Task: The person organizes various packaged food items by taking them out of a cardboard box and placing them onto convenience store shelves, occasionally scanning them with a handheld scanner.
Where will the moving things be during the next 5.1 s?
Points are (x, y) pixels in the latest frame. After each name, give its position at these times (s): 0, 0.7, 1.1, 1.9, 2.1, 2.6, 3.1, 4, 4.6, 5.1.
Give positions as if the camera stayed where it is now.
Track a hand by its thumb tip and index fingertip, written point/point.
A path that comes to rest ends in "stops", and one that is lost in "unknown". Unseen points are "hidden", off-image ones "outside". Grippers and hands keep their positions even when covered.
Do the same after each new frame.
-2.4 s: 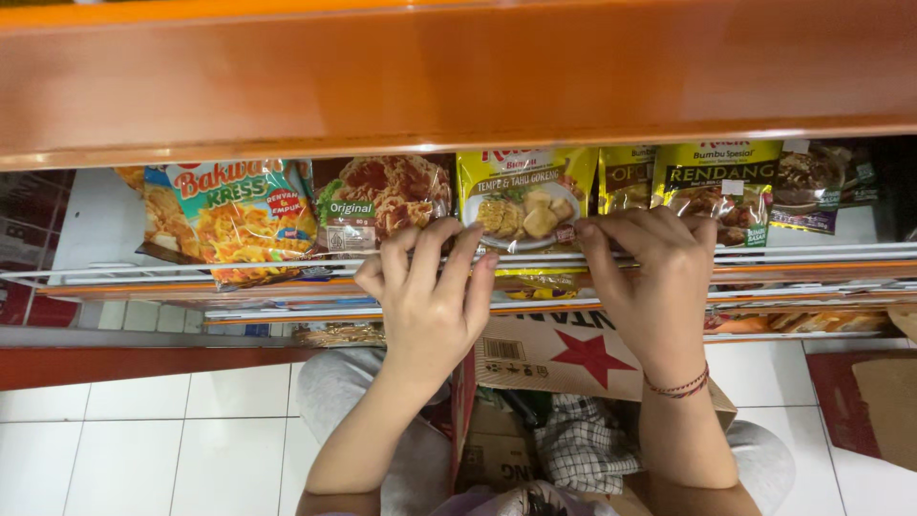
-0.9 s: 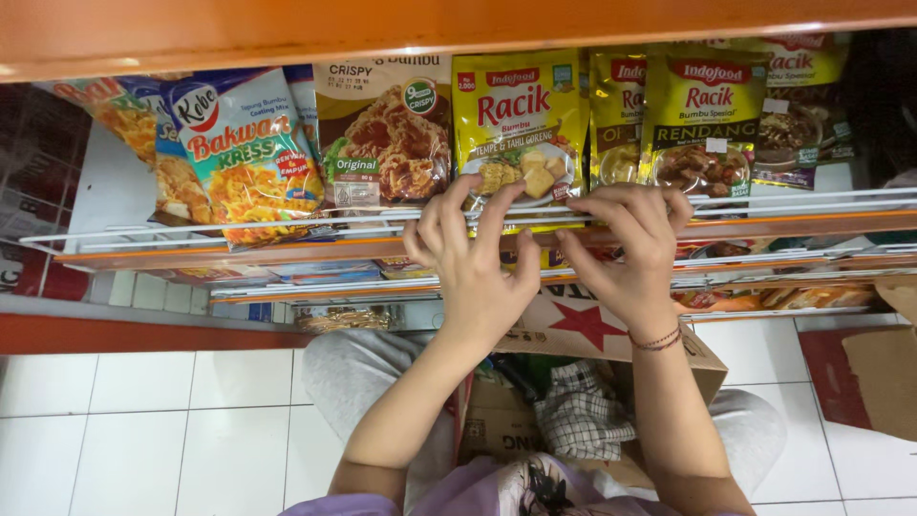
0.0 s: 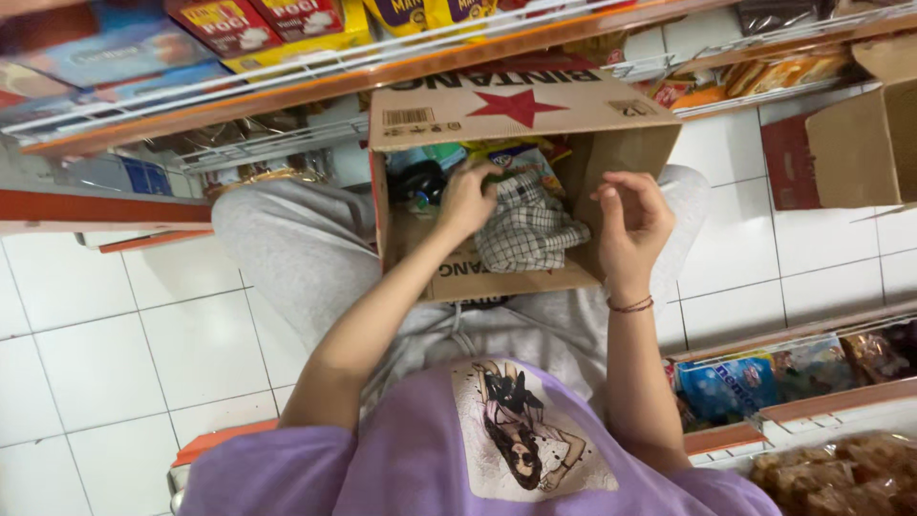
small Kobe Bakwan Kress packet: hidden (549, 195) (591, 207) (558, 216) (556, 217) (552, 221) (547, 200) (595, 197) (546, 256) (536, 182)
olive green cloth: hidden hidden (484, 178) (484, 178) (484, 178) (484, 178) (563, 247) (492, 237) (539, 187) (548, 211)
black handheld barcode scanner: (417, 183) (417, 183) (417, 183) (424, 177) (424, 184) (426, 173) (439, 175) stops
left hand: (496, 185)/(500, 170) (550, 196)/(552, 187) (497, 177)/(499, 151) (442, 206)/(426, 198) (435, 208)/(426, 203) (446, 200)/(436, 192) (552, 286)/(568, 249) (509, 285)/(536, 256) (541, 253)/(543, 200) (540, 247)/(576, 202)
right hand: (607, 187)/(607, 179) (575, 228)/(593, 193) (598, 206)/(586, 194) (599, 211)/(568, 199) (597, 210)/(564, 196) (590, 215)/(560, 202) (595, 242)/(565, 210) (671, 199)/(613, 160) (568, 212)/(573, 204) (593, 214)/(553, 177)

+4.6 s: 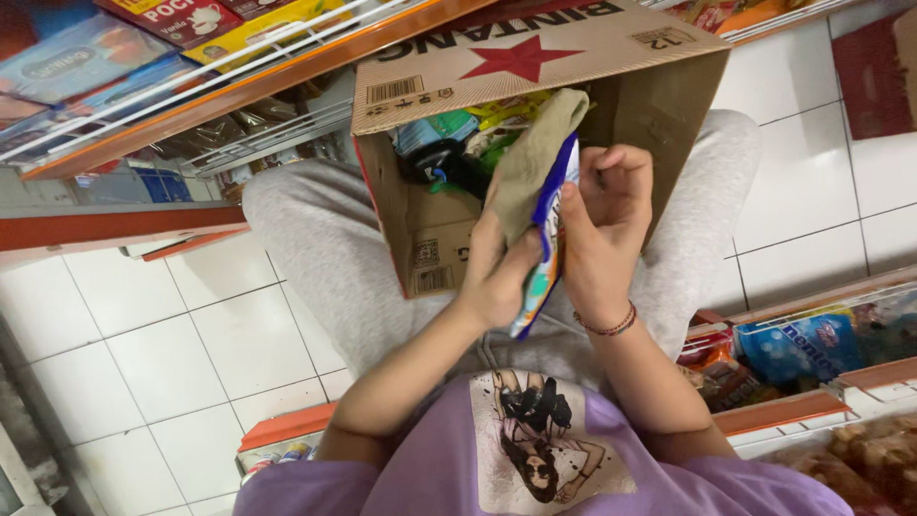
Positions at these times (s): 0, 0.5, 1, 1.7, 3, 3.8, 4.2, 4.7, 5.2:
small Kobe Bakwan Kress packet: (547, 236) (528, 153) (601, 161) (715, 173) (588, 142) (627, 157) (618, 151) (711, 139) (681, 177)
olive green cloth: (533, 158) (547, 185) (570, 207) (455, 186) stops
checkered cloth: hidden hidden hidden (558, 177) (489, 198) (521, 160) (512, 166) (547, 187) (540, 217)
left hand: (540, 234)/(538, 172) (541, 227)/(573, 170) (550, 249)/(597, 220) (536, 228)/(545, 172) (517, 253)/(496, 216) (549, 277)/(554, 217) (543, 252)/(557, 210) (564, 230)/(572, 182) (455, 158)/(447, 163)
right hand: (568, 183)/(575, 173) (597, 181)/(548, 145) (672, 162)/(620, 111) (789, 178)/(748, 136) (677, 120)/(592, 91) (625, 231)/(570, 178) (619, 193)/(566, 162) (776, 152)/(716, 89) (738, 196)/(623, 149)

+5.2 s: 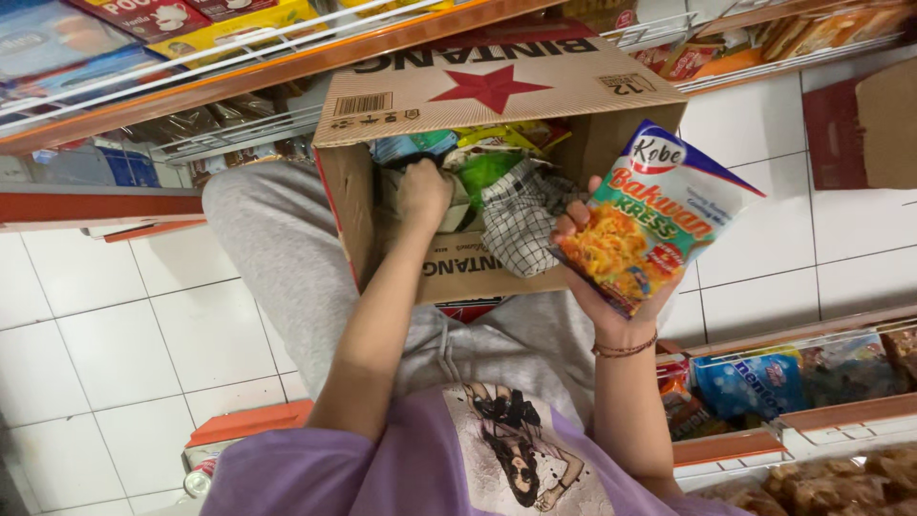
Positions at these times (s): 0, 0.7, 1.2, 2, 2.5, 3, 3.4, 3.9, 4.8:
small Kobe Bakwan Kress packet: (648, 218) (603, 226) (608, 213) (525, 192) (559, 188) (582, 174) (571, 175) (607, 178) (164, 101)
black handheld barcode scanner: hidden (416, 167) (433, 204) (382, 287) (396, 253) (479, 300) (491, 320) (441, 218) (438, 225)
left hand: (442, 170)/(434, 175) (445, 176)/(424, 188) (431, 198)/(446, 191) (386, 365)/(422, 292) (391, 330)/(434, 264) (478, 352)/(481, 295) (486, 374)/(491, 322) (441, 263)/(417, 207) (133, 203)/(14, 109)
right hand: (696, 241)/(597, 185) (624, 229)/(577, 194) (631, 213)/(579, 181) (526, 229)/(530, 189) (540, 233)/(566, 193) (597, 211)/(601, 168) (597, 206)/(586, 175) (591, 221)/(629, 175) (256, 167)/(238, 85)

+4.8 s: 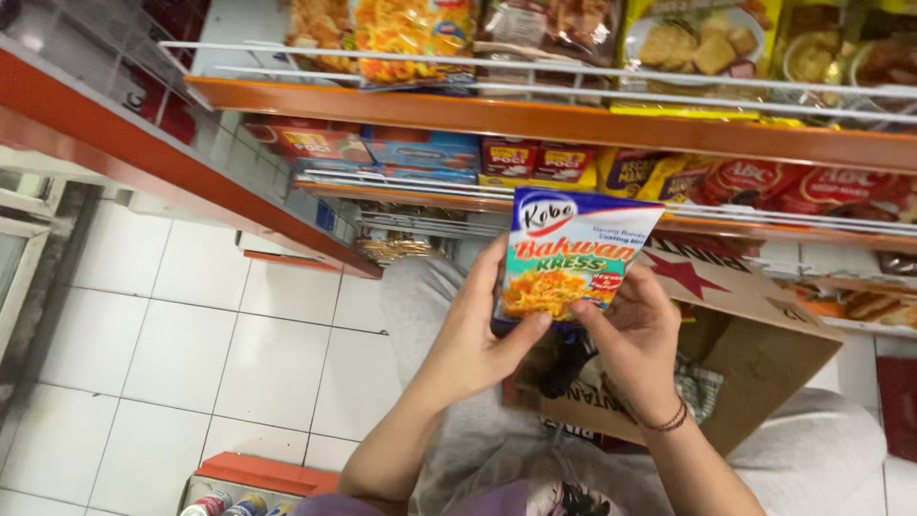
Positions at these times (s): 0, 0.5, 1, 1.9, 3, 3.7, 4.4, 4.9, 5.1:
small Kobe Bakwan Kress packet: (570, 258) (463, 10) outside outside hidden hidden hidden hidden hidden
large Kobe Bakwan Kress packet: (586, 309) (586, 309) (586, 309) (586, 309) (586, 309) (578, 299) (632, 341) (682, 401) (662, 409)
left hand: (536, 310)/(515, 240) (385, 76)/(330, 25) (393, 14)/outside (411, 21)/outside (593, 340)/(584, 322) (555, 275)/(545, 282) (611, 350)/(606, 345) (653, 406)/(635, 353) (637, 396)/(635, 378)
right hand: (575, 305)/(598, 259) (481, 70)/(512, 19) (466, 28)/outside (527, 60)/outside (732, 394)/(733, 373) (671, 414)/(669, 395) (642, 384)/(641, 363) (692, 408)/(658, 383) (676, 416)/(655, 393)

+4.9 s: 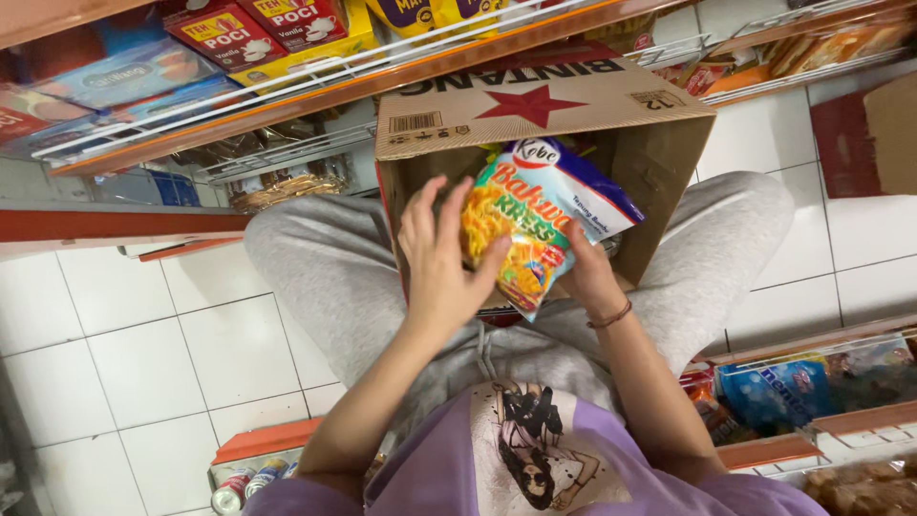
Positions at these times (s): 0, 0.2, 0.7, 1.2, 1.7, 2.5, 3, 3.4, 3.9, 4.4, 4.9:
large Kobe Bakwan Kress packet: (539, 225) (522, 242) (446, 188) (275, 150) outside outside outside outside stops
yellow Racik Nasi Goreng sachet: hidden hidden hidden hidden hidden hidden hidden hidden (498, 158) (541, 151) (561, 197)
left hand: (509, 245)/(476, 196) (491, 241)/(490, 223) (389, 220)/(370, 196) (157, 232)/(116, 192) outside outside outside (71, 185)/(21, 162) (485, 248)/(486, 231) (513, 148)/(511, 135) (545, 180)/(538, 173)
right hand: (575, 223)/(543, 211) (557, 238)/(537, 224) (484, 259)/(479, 224) (328, 125)/(307, 118) outside outside outside (75, 90)/outside (560, 163)/(558, 147) (579, 206)/(579, 193) (547, 212)/(558, 186)

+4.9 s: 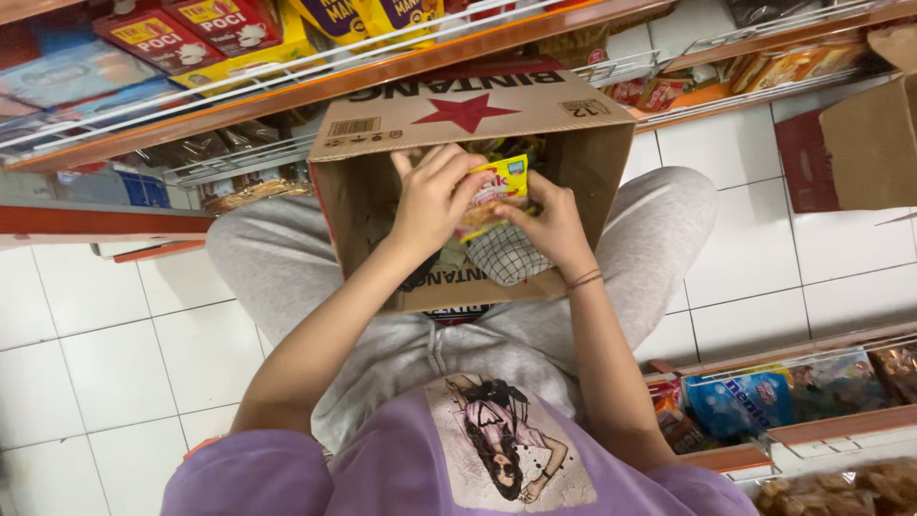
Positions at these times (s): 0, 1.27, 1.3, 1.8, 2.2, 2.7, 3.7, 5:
yellow Racik Nasi Goreng sachet: (491, 193) outside outside outside outside outside outside hidden
left hand: (485, 178)/(479, 171) (290, 89)/(272, 38) (274, 69)/(255, 21) outside outside outside outside (460, 153)/(473, 140)
right hand: (495, 209)/(506, 183) (418, 63)/(402, 45) (409, 45)/(390, 26) outside outside outside outside (523, 204)/(529, 207)

